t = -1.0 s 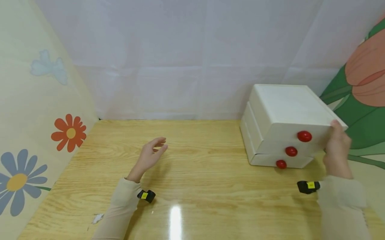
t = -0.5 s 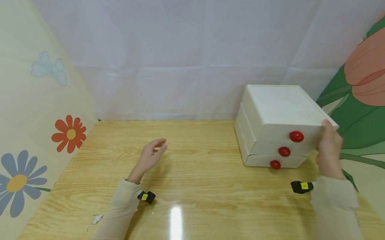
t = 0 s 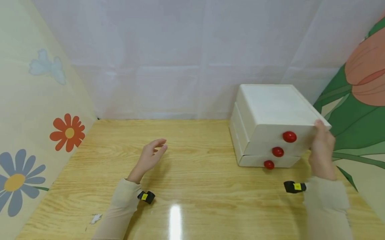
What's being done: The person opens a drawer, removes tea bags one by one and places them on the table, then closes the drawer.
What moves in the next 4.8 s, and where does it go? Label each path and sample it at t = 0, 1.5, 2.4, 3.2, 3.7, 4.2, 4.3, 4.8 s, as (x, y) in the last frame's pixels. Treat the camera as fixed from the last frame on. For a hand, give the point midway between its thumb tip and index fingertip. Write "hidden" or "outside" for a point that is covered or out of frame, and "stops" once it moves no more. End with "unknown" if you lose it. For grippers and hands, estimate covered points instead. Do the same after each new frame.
white three-drawer cabinet: (274, 125) (254, 126) (243, 128) (231, 129) (223, 130) (217, 130) (217, 131) (210, 129)
white drawer with red knob: (288, 137) (265, 139) (253, 141) (239, 141) (231, 142) (223, 142) (224, 142) (213, 141)
right hand: (324, 122) (299, 125) (288, 124) (275, 123) (266, 123) (259, 124) (258, 124) (247, 125)

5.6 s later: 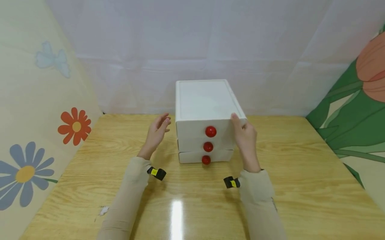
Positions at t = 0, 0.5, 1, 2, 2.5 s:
left hand: (177, 117) (183, 113) stops
right hand: (242, 121) (242, 114) (216, 128) stops

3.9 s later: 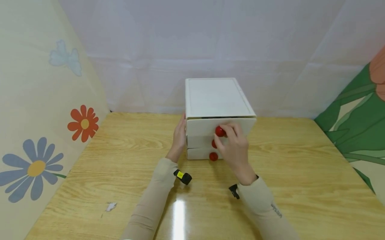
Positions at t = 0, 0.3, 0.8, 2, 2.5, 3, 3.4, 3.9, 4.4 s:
white drawer with red knob: (220, 129) (221, 132) (221, 132) (224, 136) (224, 139) (225, 141) (226, 143) (227, 146) (228, 148)
right hand: (227, 130) (228, 133) (228, 133) (231, 143) (231, 147) (232, 152) (233, 155) (234, 159) (235, 164)

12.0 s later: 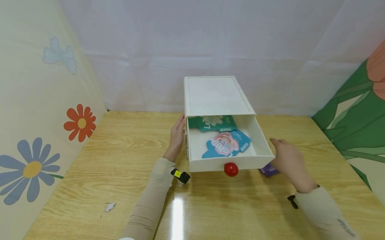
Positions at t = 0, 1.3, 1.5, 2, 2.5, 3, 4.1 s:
right hand: (277, 148) (273, 133) (262, 133) (240, 135) (229, 133) stops

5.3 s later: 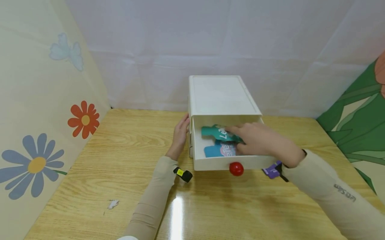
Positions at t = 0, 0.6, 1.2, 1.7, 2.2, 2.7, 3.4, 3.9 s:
green tea bag packet: (224, 135) (226, 132) (235, 129) (237, 126) (260, 126) (291, 125) (288, 137) (283, 143)
right hand: (239, 137) (242, 134) (243, 133) (256, 128) (279, 124) (306, 129) (303, 145) (295, 150)

